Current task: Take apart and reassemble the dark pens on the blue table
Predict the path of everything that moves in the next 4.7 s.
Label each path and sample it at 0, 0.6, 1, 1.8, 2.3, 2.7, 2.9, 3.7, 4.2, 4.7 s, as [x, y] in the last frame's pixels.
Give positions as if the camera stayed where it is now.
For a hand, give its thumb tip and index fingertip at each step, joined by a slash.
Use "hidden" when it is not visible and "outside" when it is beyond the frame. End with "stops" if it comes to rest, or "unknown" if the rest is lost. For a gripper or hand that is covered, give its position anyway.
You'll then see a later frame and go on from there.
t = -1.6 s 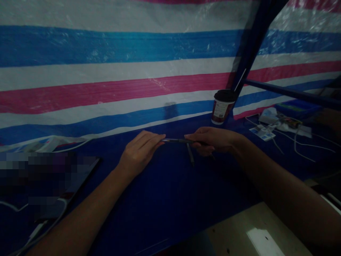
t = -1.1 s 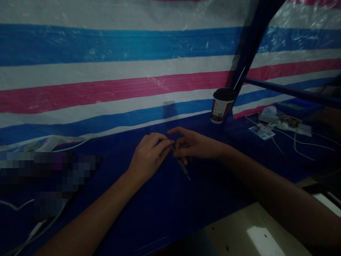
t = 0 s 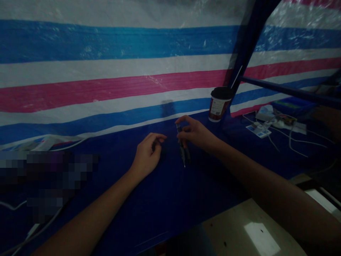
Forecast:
dark pen with grey grip: [181, 146] [178, 149] [176, 146] [157, 164] stops
dark pen with grey grip: [188, 151] [188, 151] [188, 151] [186, 147] [176, 145] [173, 145] [172, 137] [168, 143] [170, 147] [169, 144]
left hand: [158, 143]/[167, 139] [170, 144]/[170, 136] [168, 141]/[167, 134] [165, 146]/[164, 139] [162, 158]/[162, 157] [168, 147]/[167, 139] [168, 143]/[168, 138] [166, 145]/[166, 148] [167, 150]/[165, 155] [167, 147]/[166, 151]
right hand: [176, 137]/[175, 123] [172, 140]/[171, 128] [172, 138]/[172, 126] [181, 143]/[187, 141] [183, 149]/[188, 150] [177, 145]/[181, 149] [175, 138]/[180, 148] [175, 148]/[175, 145] [178, 151]/[180, 152] [177, 146]/[178, 145]

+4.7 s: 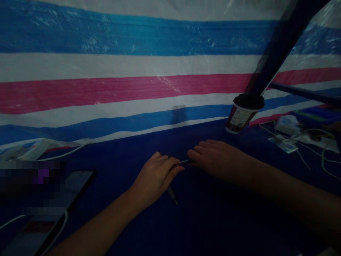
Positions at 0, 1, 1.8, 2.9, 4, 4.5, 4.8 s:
dark pen with grey grip: [185, 161] [188, 159] [183, 159] [185, 157] [190, 159] [191, 159] [196, 160]
left hand: [183, 166]/[179, 169] [181, 164]/[182, 167] [180, 163]/[182, 164] [181, 165]/[183, 162] [179, 164]/[182, 160] [182, 163]/[181, 160] [192, 171]/[192, 159]
right hand: [193, 163]/[194, 162] [195, 159]/[194, 154] [198, 154]/[197, 140] [200, 147]/[201, 140] [197, 163]/[197, 158] [196, 155]/[215, 169] [197, 149]/[203, 159]

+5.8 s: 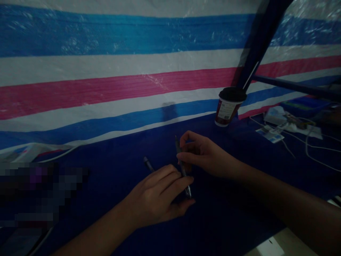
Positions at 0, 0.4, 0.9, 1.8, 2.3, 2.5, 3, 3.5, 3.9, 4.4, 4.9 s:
dark pen with grey grip: [183, 166] [184, 166] [183, 164] [184, 165] [185, 165] [186, 171] [170, 160] [172, 171] [167, 171] [163, 186] [163, 186]
dark pen with grey grip: [208, 157] [208, 157] [208, 157] [208, 157] [208, 157] [208, 157] [208, 157] [201, 149] [187, 143] [177, 152] [178, 163]
left hand: [190, 196]/[195, 182] [190, 194]/[195, 180] [189, 192]/[194, 179] [189, 191]/[196, 181] [190, 189]/[197, 181] [185, 187]/[197, 181] [156, 148]/[161, 147] [163, 149]/[163, 152] [159, 148]/[164, 144] [164, 153]/[168, 145] [177, 164]/[172, 165]
right hand: [175, 159]/[184, 149] [177, 156]/[175, 147] [178, 155]/[175, 148] [180, 155]/[175, 150] [181, 155]/[176, 150] [181, 155]/[177, 152] [185, 170]/[182, 169] [204, 158]/[214, 161] [192, 151]/[198, 153] [186, 154]/[188, 159] [182, 163]/[186, 173]

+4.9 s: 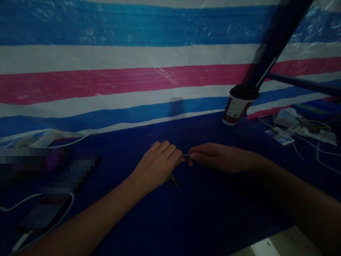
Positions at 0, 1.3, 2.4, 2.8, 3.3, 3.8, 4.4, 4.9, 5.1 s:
dark pen with grey grip: [186, 156] [186, 150] [189, 137] [183, 143] [187, 147] [185, 150] [191, 161] [194, 149] [194, 144]
left hand: [184, 157]/[178, 158] [179, 152]/[173, 160] [174, 149]/[176, 149] [175, 151]/[178, 149] [177, 151]/[180, 149] [178, 154]/[181, 150] [180, 157]/[185, 153] [168, 148]/[171, 140] [156, 143]/[155, 138]
right hand: [189, 157]/[192, 167] [192, 152]/[194, 148] [208, 119]/[212, 109] [195, 135]/[196, 132] [193, 140]/[204, 152] [193, 150]/[204, 160] [191, 163]/[201, 172] [189, 157]/[185, 124] [190, 152]/[189, 119]

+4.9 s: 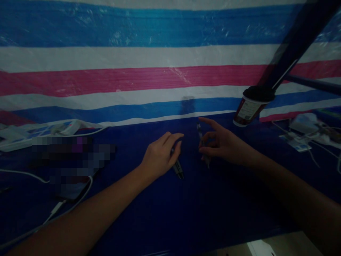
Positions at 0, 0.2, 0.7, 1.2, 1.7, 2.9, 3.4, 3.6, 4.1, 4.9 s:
dark pen with grey grip: [179, 166] [179, 166] [181, 166] [181, 166] [181, 165] [179, 142] [181, 144] [186, 136] [194, 139] [197, 137]
dark pen with grey grip: [204, 145] [204, 141] [205, 144] [199, 150] [197, 152] [205, 150] [205, 154] [199, 159] stops
left hand: [178, 142]/[181, 135] [167, 137]/[166, 133] [180, 146]/[178, 147] [182, 147]/[180, 146] [183, 150]/[176, 154] [175, 131]/[175, 136] [183, 129]/[173, 124] [189, 127]/[176, 117] [186, 132]/[180, 138] [185, 133]/[177, 148]
right hand: [198, 152]/[196, 121] [200, 147]/[200, 117] [197, 150]/[197, 121] [194, 162]/[190, 130] [192, 159]/[190, 130] [197, 150]/[196, 131] [196, 151]/[193, 136] [193, 144]/[192, 144] [198, 148]/[207, 157] [203, 141]/[205, 140]

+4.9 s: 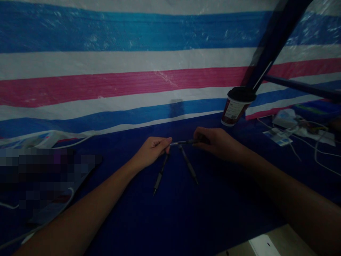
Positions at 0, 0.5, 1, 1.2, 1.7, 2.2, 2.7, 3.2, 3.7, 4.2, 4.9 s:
dark pen with grey grip: [184, 142] [184, 141] [185, 138] [186, 136] [185, 133] [184, 136] [185, 138] [182, 139] [176, 135] [172, 158] [165, 166]
left hand: [174, 138]/[168, 154] [174, 138]/[169, 153] [173, 138]/[172, 150] [173, 140]/[174, 149] [176, 146]/[177, 144] [174, 143]/[176, 142] [174, 144]/[176, 145] [173, 141]/[176, 140] [170, 127]/[164, 121] [174, 130]/[168, 129] [173, 134]/[168, 136]
right hand: [193, 144]/[195, 143] [193, 142]/[194, 142] [194, 135]/[196, 129] [198, 132]/[201, 121] [206, 119]/[210, 108] [197, 131]/[197, 119] [200, 127]/[196, 116] [195, 138]/[199, 144] [187, 146]/[196, 159] [186, 153]/[187, 156] [189, 164]/[190, 165]

